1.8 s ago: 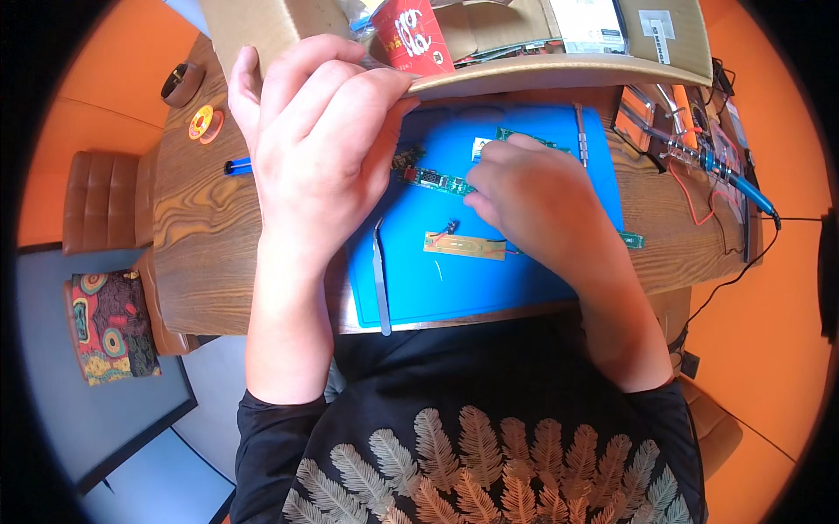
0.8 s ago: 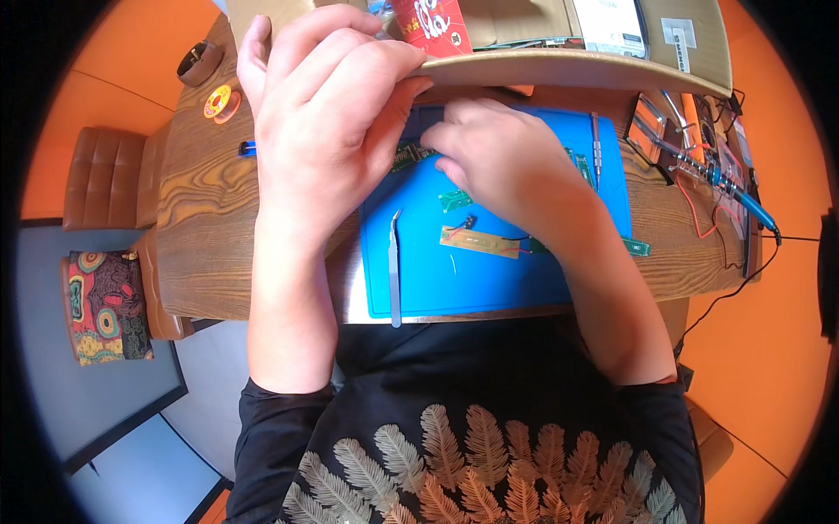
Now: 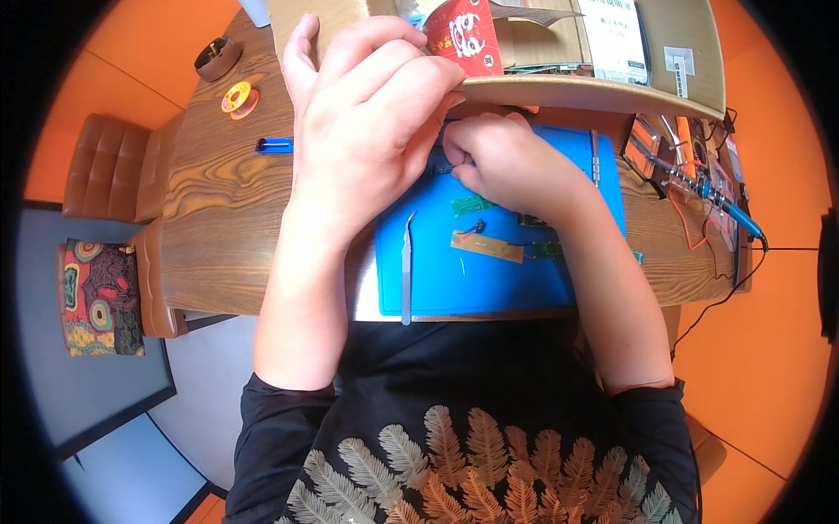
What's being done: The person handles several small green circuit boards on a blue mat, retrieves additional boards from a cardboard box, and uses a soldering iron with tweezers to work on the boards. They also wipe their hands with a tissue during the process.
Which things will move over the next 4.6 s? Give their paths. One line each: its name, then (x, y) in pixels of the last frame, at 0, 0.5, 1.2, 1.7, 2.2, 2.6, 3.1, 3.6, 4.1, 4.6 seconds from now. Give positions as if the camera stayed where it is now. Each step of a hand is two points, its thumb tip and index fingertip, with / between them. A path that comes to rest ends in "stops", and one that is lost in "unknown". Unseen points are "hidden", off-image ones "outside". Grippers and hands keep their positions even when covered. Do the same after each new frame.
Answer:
cardboard box: (505, 50) (519, 31) hidden (74, 238) (149, 195) (159, 174) (157, 169) (138, 175) stops
green circuit board with digit display: (440, 168) (495, 248) (455, 183) (466, 170) (549, 173) (489, 187) (428, 196) (438, 188) stops
right hand: (463, 168)/(459, 156) (531, 253)/(537, 246) (498, 187)/(497, 181) (506, 172)/(507, 164) (586, 202)/(590, 196) (529, 215)/(542, 208) (473, 215)/(475, 206) (488, 183)/(481, 169) (613, 235)/(607, 221) (633, 142)/(631, 133)

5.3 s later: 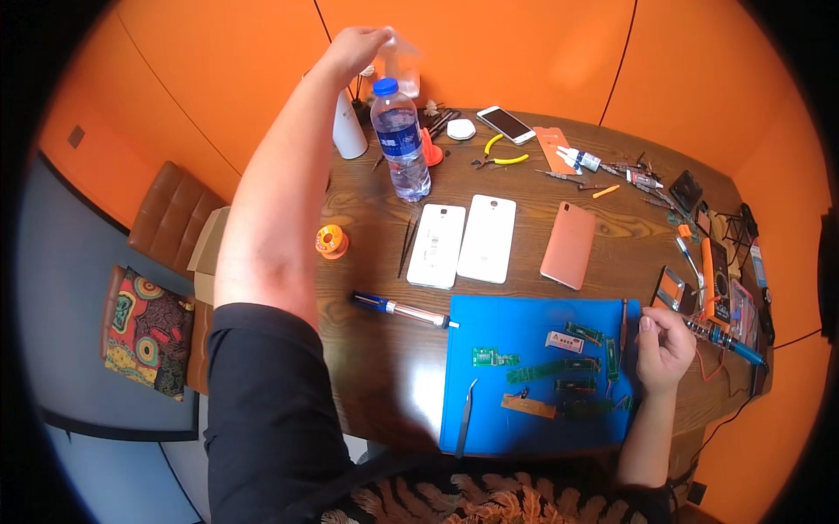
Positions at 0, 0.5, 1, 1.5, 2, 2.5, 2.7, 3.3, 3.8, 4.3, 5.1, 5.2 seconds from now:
white tissue: (399, 55) (391, 43) (391, 53) (395, 33) (408, 17) (522, 412) (514, 406) outside outside outside (516, 512) (512, 502)
plastic tissue pack: (406, 85) (403, 77) (410, 95) (425, 106) (432, 120) stops
left hand: (392, 35)/(387, 37) (373, 33)/(372, 28) (379, 24)/(369, 13) (374, 11)/(370, 2) outside (483, 332)/(500, 316) (460, 367)/(452, 348) outside outside outside outside outside
right hand: (643, 317)/(645, 312) (639, 320)/(641, 315) (630, 326)/(634, 322) (627, 327)/(632, 323) (624, 319)/(627, 310) (550, 431)/(562, 383) (563, 417)/(573, 411) unknown

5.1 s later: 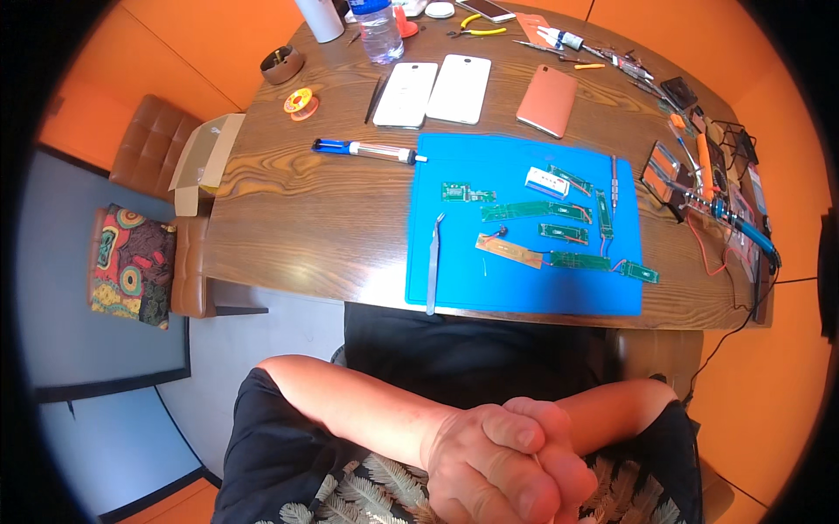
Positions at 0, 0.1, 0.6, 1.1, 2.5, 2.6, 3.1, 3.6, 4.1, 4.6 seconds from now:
chain of wired circuit boards: (577, 261) (577, 261) (577, 261) (577, 261) (577, 261) (577, 261) (577, 261) (575, 260) (577, 260) (588, 166)
white tissue: (494, 376) (489, 360) (465, 295) (441, 375) hidden hidden hidden hidden hidden hidden
left hand: outside/(553, 511) outside/(552, 493) (410, 293)/(495, 250) (457, 379)/(466, 341) (322, 299)/(320, 289) (305, 300)/(306, 289) (460, 274)/(465, 261) (476, 261)/(489, 236) (472, 263)/(476, 240) (449, 103)/(455, 105)
right hand: outside/(562, 432) outside/(545, 452) (475, 350)/(481, 282) (453, 376)/(456, 361) (563, 288)/(567, 284) (559, 287)/(563, 285) (549, 297)/(556, 296) (638, 286)/(642, 258) (638, 289)/(644, 264) (678, 213)/(669, 200)

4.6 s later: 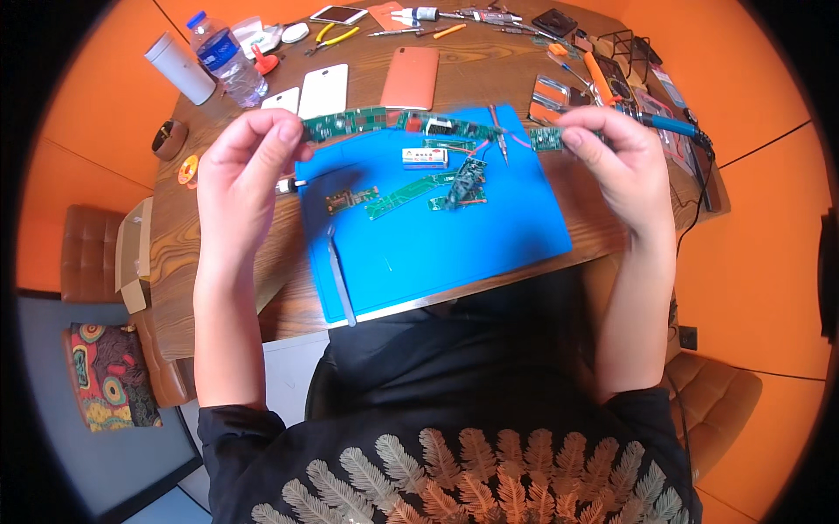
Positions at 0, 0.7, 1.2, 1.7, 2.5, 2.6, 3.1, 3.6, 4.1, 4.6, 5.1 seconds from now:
chain of wired circuit boards: (439, 126) (349, 73) (326, 96) (324, 97) (326, 95) (321, 94) (294, 76) (174, 218) (201, 229) (194, 226) (194, 226)
left hand: (287, 126)/(300, 124) (236, 115)/(247, 123) (234, 122)/(243, 126) (221, 121)/(240, 119) (241, 145)/(252, 115) (242, 147)/(250, 120) (216, 129)/(211, 116) (136, 302)/(127, 287) (190, 294)/(178, 296) (218, 289)/(204, 275) (382, 224)/(380, 206)
right hand: (565, 133)/(553, 124) (451, 17)/(443, 22) (396, 52)/(395, 58) (393, 61)/(393, 64) (386, 54)/(385, 56) (383, 54)/(381, 56) (368, 21)/(360, 25) (203, 133)/(205, 134) (244, 97)/(242, 84) (580, 193)/(580, 180) (559, 220)/(561, 210)

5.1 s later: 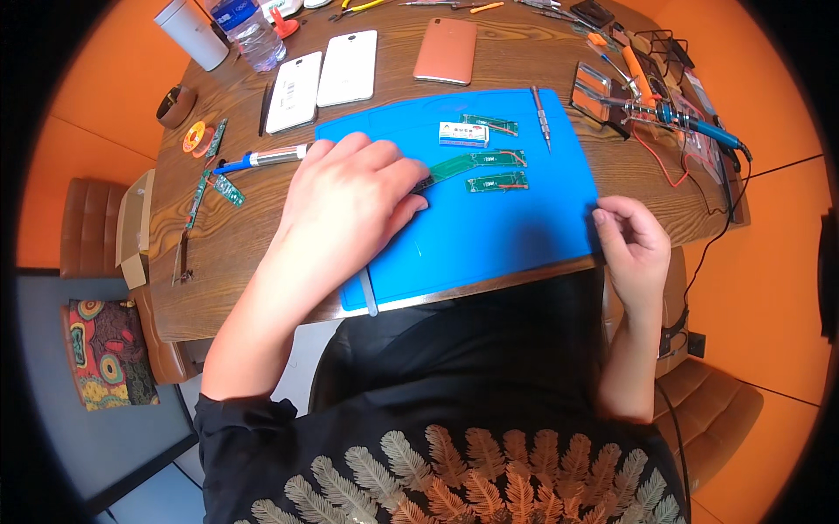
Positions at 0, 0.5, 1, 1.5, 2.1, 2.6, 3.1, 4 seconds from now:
long green circuit board with red part: (447, 169) (458, 186) (440, 165) (394, 125) (401, 124) stops
green circuit board with digit display: (378, 173) (378, 173) (378, 173) (378, 173) (378, 173) (378, 173) (378, 171) (518, 223)
black curved tweezers: (367, 288) (367, 288) (367, 288) (367, 288) (367, 288) (367, 288) (318, 242) (395, 159)
left hand: (413, 203)/(412, 182) (422, 204)/(436, 170) (402, 167)/(413, 146) (358, 122)/(367, 116) (368, 110)/(376, 104) (358, 214)/(326, 218) (335, 209)/(323, 216) (399, 168)/(396, 154)
right hand: (596, 215)/(599, 204) (583, 206)/(586, 195) (603, 234)/(608, 226) (566, 251)/(590, 198) (515, 293)/(552, 200) (490, 262)/(503, 215) (410, 163)/(413, 149) (593, 188)/(594, 178)

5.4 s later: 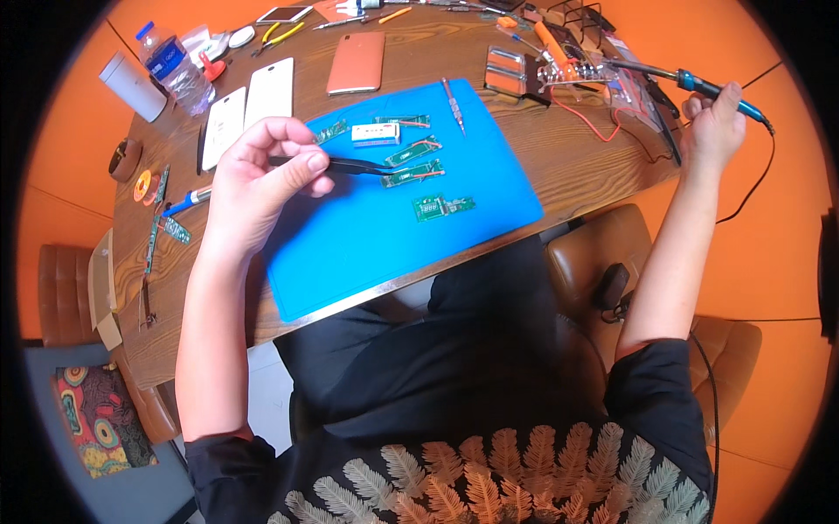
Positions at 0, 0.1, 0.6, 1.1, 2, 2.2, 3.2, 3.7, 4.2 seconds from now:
black curved tweezers: (334, 164) (341, 170) (364, 191) (363, 198) (371, 206) (373, 207) (373, 212) stops
blue-handled soldering iron: (695, 84) (699, 86) (547, 67) (565, 154) (552, 170) (546, 170) stops
left hand: (317, 158)/(310, 136) (321, 159)/(315, 138) (338, 200)/(349, 178) (376, 226)/(341, 178) (390, 226)/(375, 198) (392, 227)/(377, 200) (391, 228)/(376, 204) (391, 229)/(375, 206) (394, 232)/(381, 209)
right hand: (737, 86)/(715, 94) (743, 93)/(719, 98) (607, 72)/(574, 48) (608, 148)/(581, 136) (591, 165)/(575, 155) (586, 166)/(572, 156) stops

